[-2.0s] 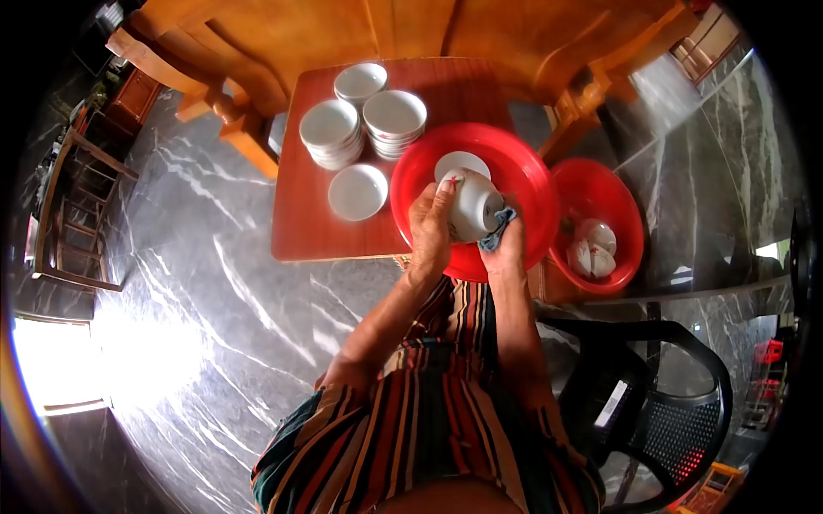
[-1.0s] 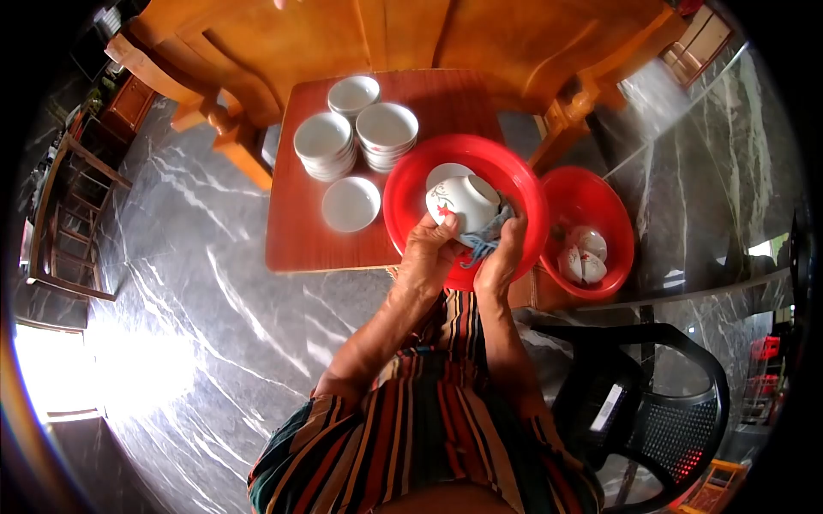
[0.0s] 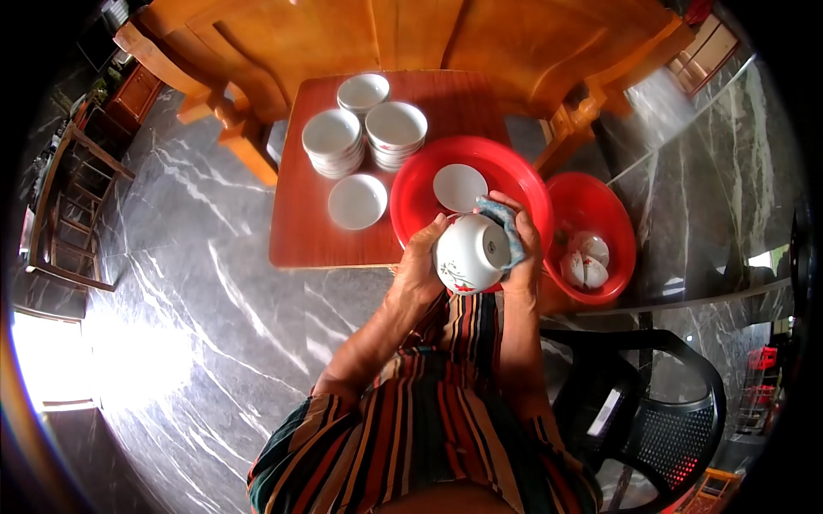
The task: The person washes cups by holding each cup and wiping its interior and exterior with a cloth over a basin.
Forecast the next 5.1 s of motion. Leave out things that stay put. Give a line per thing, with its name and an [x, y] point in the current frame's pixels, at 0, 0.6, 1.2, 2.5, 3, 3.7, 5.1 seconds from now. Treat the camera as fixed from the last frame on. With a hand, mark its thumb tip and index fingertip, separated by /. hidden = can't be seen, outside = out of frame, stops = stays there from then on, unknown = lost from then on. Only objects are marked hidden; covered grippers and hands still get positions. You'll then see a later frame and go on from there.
white floral bowl: [471, 253] [454, 241] [458, 221] [478, 235] [457, 248] [472, 230] [466, 247]
blue dishcloth: [507, 227] [475, 254] [502, 243] [495, 234] [471, 238] [487, 267] [489, 246]
left hand: [444, 217]/[464, 217] [434, 213]/[450, 216] [439, 213]/[450, 227] [474, 245]/[468, 253] [443, 218]/[467, 247] [440, 220]/[451, 243] [461, 226]/[458, 250]
right hand: [525, 212]/[495, 198] [482, 247]/[479, 230] [511, 226]/[503, 212] [509, 218]/[496, 195] [462, 238]/[476, 212] [489, 232]/[467, 222] [497, 223]/[491, 199]

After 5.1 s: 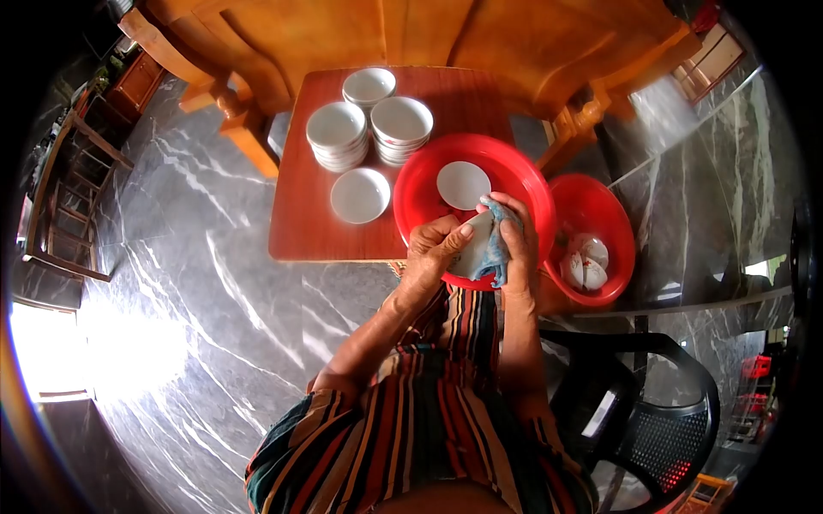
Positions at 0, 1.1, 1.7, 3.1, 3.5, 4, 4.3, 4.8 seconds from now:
white floral bowl: [473, 244] [475, 246] [452, 245] [477, 250] [472, 238] [472, 251] [481, 249] [482, 237]
blue dishcloth: [495, 244] [505, 255] [464, 247] [505, 258] [484, 238] [486, 236] [505, 255] [496, 269]
left hand: [468, 223]/[464, 247] [467, 216]/[479, 215] [433, 208]/[472, 222] [469, 225]/[477, 223] [461, 223]/[474, 238] [467, 235]/[469, 251] [471, 233]/[470, 249] [451, 225]/[460, 234]
right hand: [503, 221]/[498, 197] [517, 228]/[499, 214] [453, 251]/[465, 217] [522, 233]/[497, 218] [479, 245]/[491, 212] [479, 234]/[483, 208] [512, 226]/[491, 212] [510, 234]/[489, 221]

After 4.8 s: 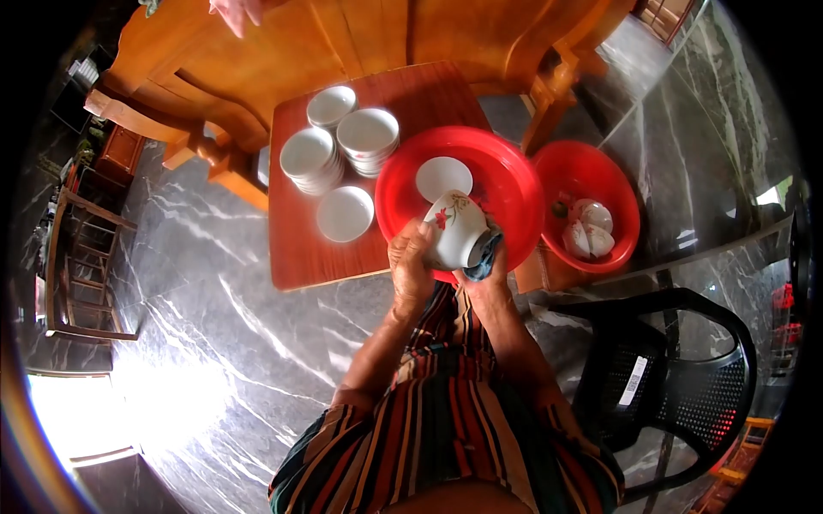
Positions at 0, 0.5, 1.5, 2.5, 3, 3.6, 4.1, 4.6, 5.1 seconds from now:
white floral bowl: [455, 231] [478, 230] [440, 223] [449, 222] [439, 211] [453, 219] [447, 222] [464, 280] [447, 258]
blue dishcloth: [485, 258] [521, 220] [461, 232] [473, 215] [456, 241] [479, 221] [472, 224] [455, 235] [467, 231]
left hand: [421, 227]/[432, 234] [437, 238]/[463, 217] [428, 255]/[406, 198] [437, 251]/[428, 196] [434, 248]/[423, 195] [469, 256]/[428, 198] [451, 251]/[423, 197] [446, 256]/[457, 245] [430, 245]/[434, 223]
right hand: [491, 220]/[467, 213] [533, 203]/[509, 193] [447, 236]/[455, 215] [463, 209]/[466, 198] [447, 241]/[442, 226] [468, 211]/[468, 200] [463, 217]/[468, 203] [454, 244]/[451, 211] [455, 226]/[459, 217]

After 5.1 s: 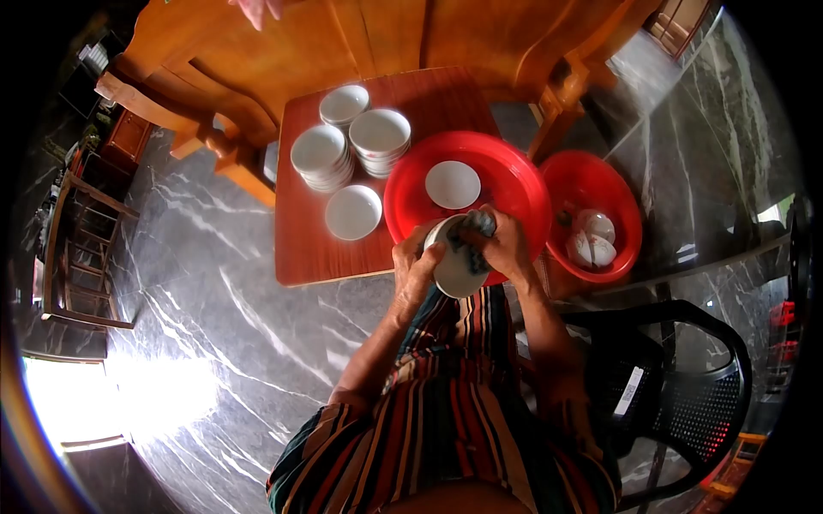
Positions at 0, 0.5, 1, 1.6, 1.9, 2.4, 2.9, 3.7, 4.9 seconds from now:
white floral bowl: [457, 260] [442, 237] [457, 262] [459, 219] [459, 243] [466, 275] [446, 229] [481, 225] [484, 198]
blue dishcloth: [476, 234] [467, 252] [478, 238] [482, 230] [492, 222] [470, 232] [479, 240] [526, 229] [533, 233]
left hand: [442, 245]/[444, 225] [445, 245]/[422, 207] [443, 238]/[447, 229] [472, 252]/[435, 211] [448, 236]/[441, 213] [444, 244]/[451, 237] [450, 239]/[428, 212] [480, 235]/[473, 208] [478, 226]/[465, 181]
right hand: [465, 229]/[469, 220] [451, 253]/[452, 240] [465, 235]/[468, 220] [470, 226]/[472, 213] [482, 216]/[490, 206] [464, 245]/[463, 222] [466, 234]/[466, 226] [517, 221]/[526, 214] [525, 221]/[535, 213]

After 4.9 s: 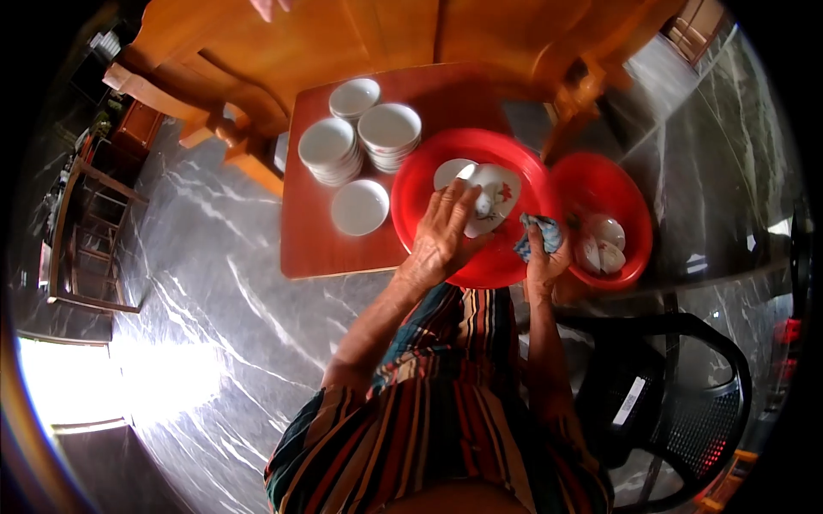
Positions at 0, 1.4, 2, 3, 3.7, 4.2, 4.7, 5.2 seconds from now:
white floral bowl: [489, 199] [355, 206] [325, 215] stops
blue dishcloth: [539, 236] [530, 235] [528, 233] [525, 229] [495, 191] [490, 171] [472, 195] [490, 179]
white floral bowl: [451, 173] [451, 173] [451, 173] [467, 183] [464, 197] [467, 187] [453, 163] [467, 188]
white bowl: [360, 207] [358, 215] [328, 220] stops
left hand: [481, 228]/[468, 182] [329, 210]/[326, 215] [306, 227]/[310, 227] [436, 192]/[436, 190] [449, 199]/[436, 179] [451, 197]/[445, 176] [438, 188]/[421, 165] [452, 198]/[450, 172]
right hand: [530, 224]/[541, 215] [524, 226]/[534, 217] [523, 226]/[530, 220] [519, 224]/[530, 219] [483, 195]/[495, 167] [484, 175]/[498, 162] [467, 180]/[462, 179] [486, 182]/[494, 170]

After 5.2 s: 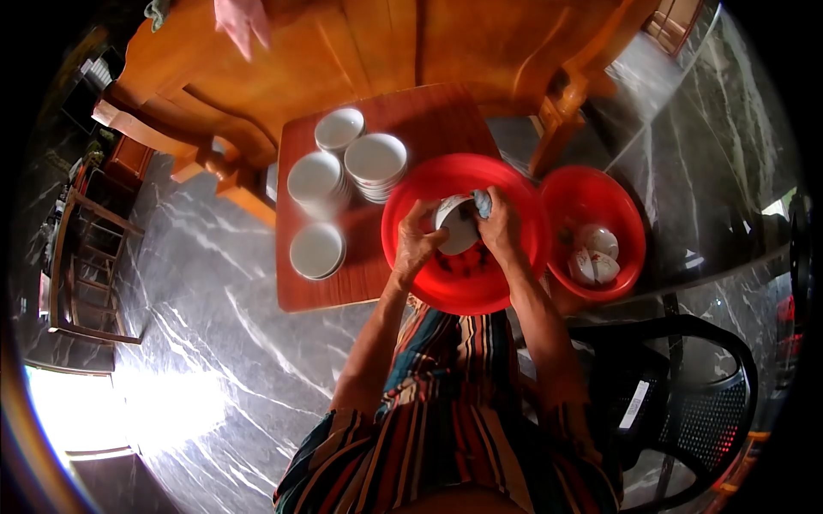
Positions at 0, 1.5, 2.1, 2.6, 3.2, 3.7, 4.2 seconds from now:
blue dishcloth: [480, 206] [470, 215] [477, 212] [469, 209] [471, 210] [465, 228] [465, 215]
left hand: [442, 230]/[440, 203] [444, 237]/[441, 210] [443, 231]/[433, 213] [446, 236]/[437, 207] [447, 238]/[433, 214] [443, 232]/[422, 208] [450, 238]/[442, 207]
right hand: [477, 208]/[484, 196] [468, 208]/[475, 202] [471, 211]/[480, 196] [470, 217]/[473, 195] [468, 213]/[477, 201] [471, 216]/[472, 215] [472, 225]/[472, 204]

